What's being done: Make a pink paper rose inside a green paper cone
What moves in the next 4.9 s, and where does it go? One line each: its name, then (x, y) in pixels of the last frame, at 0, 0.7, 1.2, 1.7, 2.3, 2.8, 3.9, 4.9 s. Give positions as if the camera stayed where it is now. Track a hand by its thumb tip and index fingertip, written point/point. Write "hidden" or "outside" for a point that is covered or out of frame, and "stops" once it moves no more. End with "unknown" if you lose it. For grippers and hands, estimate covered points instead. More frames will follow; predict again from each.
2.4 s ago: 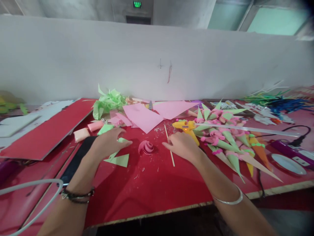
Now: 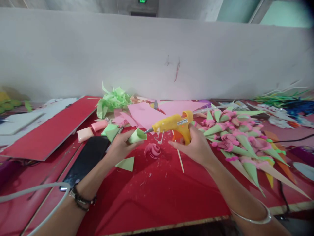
yellow hot glue gun: (176, 125) (170, 128) (169, 129) (172, 126) (172, 129) (172, 127) (171, 128) (173, 126)
left hand: (143, 142)/(140, 141) (138, 139)/(139, 134) (136, 137)/(136, 134) (135, 136)/(136, 134) (134, 139)/(135, 135) (135, 141)/(138, 136) (138, 147)/(142, 142) (142, 147)/(144, 145)
right hand: (170, 141)/(178, 131) (169, 145)/(173, 137) (176, 143)/(176, 138) (179, 137)/(178, 133) (176, 140)/(179, 134) (180, 138)/(178, 128) (178, 139)/(177, 130) (171, 140)/(179, 131)

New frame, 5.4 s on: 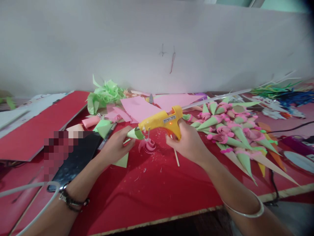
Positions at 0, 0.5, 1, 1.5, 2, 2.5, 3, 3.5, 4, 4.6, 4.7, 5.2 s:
yellow hot glue gun: (163, 121) (163, 123) (164, 122) (178, 113) (186, 121) stops
green paper cone: (134, 134) (131, 132) (129, 132) (130, 130) (131, 129) (129, 130) (129, 131) (136, 138) (139, 145) hidden hidden hidden
pink paper rose: (148, 146) (148, 146) (148, 146) (148, 146) (148, 146) (148, 146) (146, 146) (154, 139) (148, 152) (146, 148) (145, 147) (147, 150)
left hand: (134, 139)/(136, 137) (130, 135)/(129, 136) (128, 134)/(127, 134) (128, 135)/(127, 136) (129, 135)/(128, 136) (132, 134)/(126, 136) (131, 135)/(126, 136) (135, 144)/(132, 142) (150, 157)/(152, 135) (149, 153)/(152, 146) (148, 152)/(151, 144) (147, 154)/(148, 134)
right hand: (169, 135)/(170, 127) (171, 136)/(171, 130) (174, 133)/(172, 127) (178, 124)/(185, 117) (186, 128)/(193, 132) (159, 136)/(158, 136) (148, 141)/(144, 140) (161, 130)/(160, 130) (153, 142)/(152, 143) (155, 142)/(148, 136) (153, 147)/(147, 135) (140, 164)/(140, 143)

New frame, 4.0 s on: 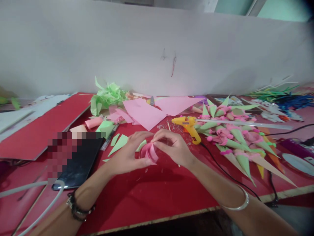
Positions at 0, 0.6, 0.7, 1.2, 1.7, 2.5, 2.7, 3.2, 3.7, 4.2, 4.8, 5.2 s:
pink paper rose: (150, 152) (147, 148) (146, 148) (149, 150) (153, 148) (152, 140) (152, 141) (153, 139) (153, 140) (154, 140) stops
left hand: (152, 156)/(154, 136) (151, 153)/(154, 146) (150, 152)/(153, 144) (149, 154)/(150, 135) (151, 155)/(152, 137) (151, 144)/(154, 134) (151, 145)/(155, 135) (150, 142)/(153, 136) (151, 143)/(153, 136) (151, 146)/(155, 138) stops
right hand: (155, 143)/(154, 143) (157, 143)/(150, 136) (155, 147)/(150, 136) (143, 163)/(142, 144) (148, 153)/(146, 145) (155, 137)/(151, 132) (154, 137)/(150, 132) (154, 138)/(151, 133) (154, 139)/(152, 135) (154, 140)/(154, 135) stops

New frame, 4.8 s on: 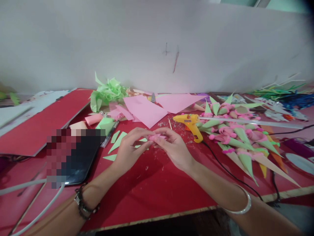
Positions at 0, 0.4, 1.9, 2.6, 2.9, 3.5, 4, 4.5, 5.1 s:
pink paper rose: (156, 138) (157, 139) (161, 134) (161, 137) (165, 138) (163, 140) (162, 141) stops
left hand: (151, 141)/(153, 135) (152, 142)/(154, 137) (147, 146)/(147, 134) (147, 146)/(147, 135) (148, 146)/(147, 134) (149, 151)/(145, 136) (150, 151)/(145, 143) (149, 151)/(144, 146) (149, 151)/(146, 154)
right hand: (155, 138)/(154, 134) (154, 139)/(155, 135) (161, 133)/(161, 132) (158, 137)/(159, 136) (158, 140)/(156, 139) (157, 141)/(156, 142) (156, 142)/(156, 142) (157, 147)/(153, 142) (157, 147)/(153, 143)

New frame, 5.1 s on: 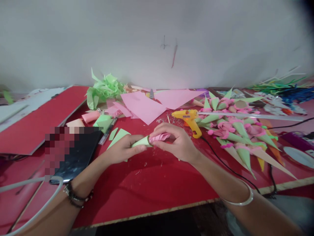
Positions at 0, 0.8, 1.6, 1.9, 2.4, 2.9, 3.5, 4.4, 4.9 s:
green paper cone: (142, 142) (146, 142) (145, 140) (145, 141) (144, 142) (145, 142) (144, 143) (145, 152) (143, 151)
pink paper rose: (159, 138) (158, 136) (159, 137) (159, 137) (158, 138) (158, 140) (156, 141) (154, 151) (151, 146)
left hand: (147, 147)/(144, 150) (146, 143)/(144, 150) (145, 138)/(139, 153) (144, 142)/(138, 151) (145, 145)/(143, 148) (145, 142)/(141, 150) (150, 150)/(149, 143) (155, 161)/(148, 150) (159, 162)/(155, 156)
right hand: (154, 143)/(151, 139) (154, 139)/(153, 136) (152, 138)/(152, 137) (152, 141)/(151, 137) (152, 140)/(151, 138) (153, 142)/(152, 141) (158, 138)/(151, 135) (156, 141)/(146, 143) (145, 159)/(143, 147)

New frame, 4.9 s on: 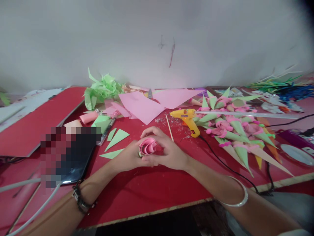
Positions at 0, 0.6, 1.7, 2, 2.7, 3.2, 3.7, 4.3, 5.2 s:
green paper cone: (141, 151) (147, 153) (150, 151) (152, 146) (150, 136) (150, 133) (151, 138) (149, 141) (147, 146)
pink paper rose: (149, 146) (146, 147) (153, 142) (153, 137) (151, 123) (150, 119) (149, 127) (146, 130) (144, 131)
left hand: (157, 162)/(153, 156) (152, 156)/(149, 156) (150, 152)/(150, 153) (153, 155)/(150, 157) (154, 152)/(151, 157) (154, 152)/(152, 160) (141, 140)/(131, 146) (137, 139)/(138, 141) (117, 117)/(117, 114)
right hand: (142, 159)/(141, 147) (147, 157)/(141, 150) (143, 160)/(139, 147) (144, 153)/(141, 147) (146, 144)/(142, 141) (145, 145)/(142, 143) (149, 147)/(152, 130) (150, 143)/(151, 129) (152, 140)/(150, 139)

